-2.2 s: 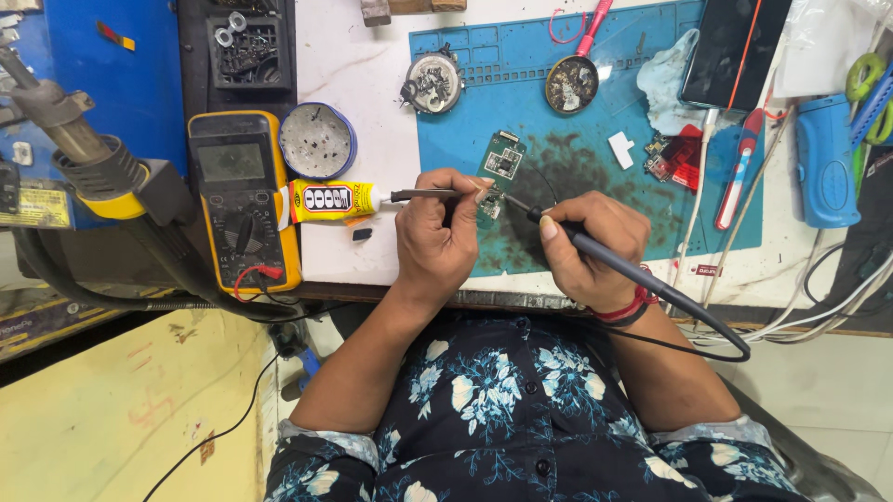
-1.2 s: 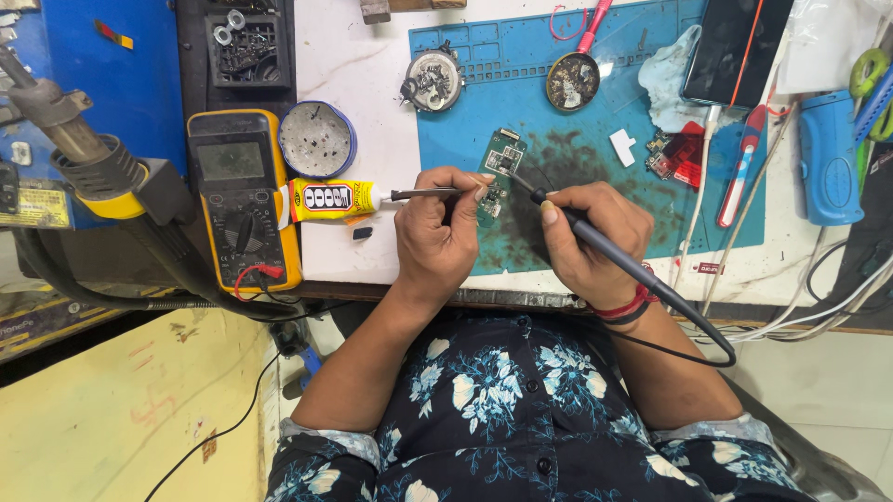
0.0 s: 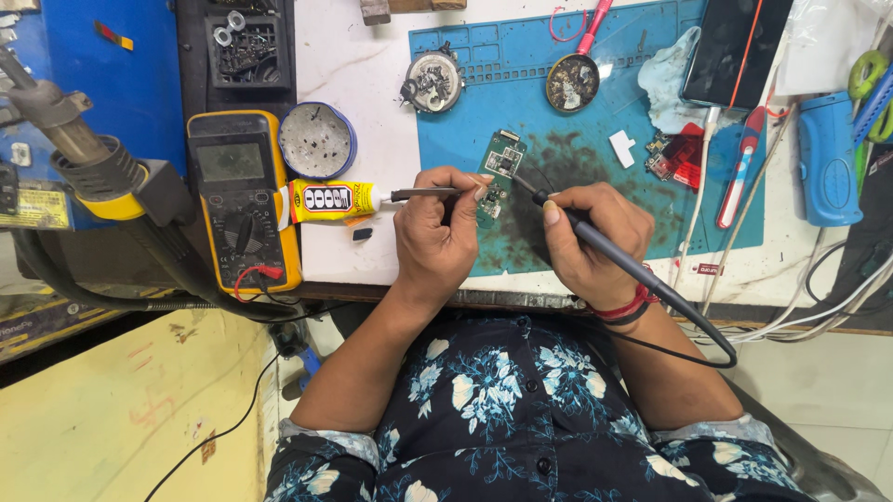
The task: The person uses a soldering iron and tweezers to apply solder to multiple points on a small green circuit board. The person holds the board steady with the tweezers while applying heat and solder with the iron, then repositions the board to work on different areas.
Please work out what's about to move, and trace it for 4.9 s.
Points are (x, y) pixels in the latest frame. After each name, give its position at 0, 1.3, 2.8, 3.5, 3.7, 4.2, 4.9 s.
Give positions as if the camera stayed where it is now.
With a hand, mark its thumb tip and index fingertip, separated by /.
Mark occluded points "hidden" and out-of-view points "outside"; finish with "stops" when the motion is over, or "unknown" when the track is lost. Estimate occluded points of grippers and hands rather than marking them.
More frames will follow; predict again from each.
metal tweezers: (434, 192) (415, 181) (428, 182) stops
small green circuit board: (497, 176) (506, 191) stops
left hand: (477, 187)/(467, 178) (460, 180)/(447, 169) (472, 177)/(462, 168) stops
right hand: (550, 202)/(559, 200) (543, 208)/(559, 166) (553, 209)/(561, 208) stops

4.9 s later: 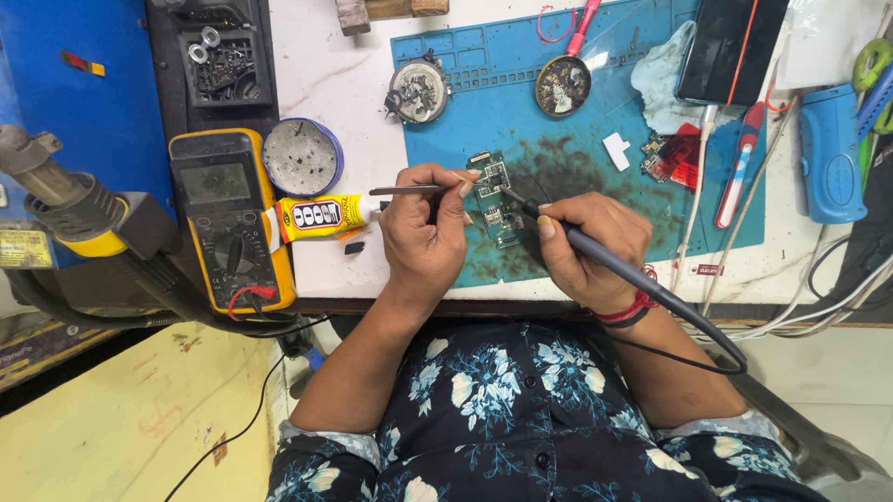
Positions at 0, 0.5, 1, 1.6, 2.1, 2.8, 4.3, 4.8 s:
dark gray soldering iron: (587, 245) (584, 250) (584, 249) (583, 250) (580, 251) (537, 224) (580, 246) (577, 250)
metal tweezers: (419, 190) (418, 189) (419, 189) (418, 188) (419, 187) (417, 242) (417, 220) (410, 216)
left hand: (463, 184)/(452, 176) (464, 184)/(452, 175) (464, 183)/(453, 177) (462, 182)/(450, 176) (463, 182)/(452, 173) (460, 218)/(447, 211) (461, 204)/(460, 190) (454, 201)/(454, 189)
right hand: (543, 213)/(552, 213) (543, 215)/(552, 214) (542, 217)/(551, 214) (540, 218)/(547, 215) (538, 219)/(546, 217) (493, 237)/(518, 186) (532, 223)/(538, 216) (531, 224)/(536, 217)

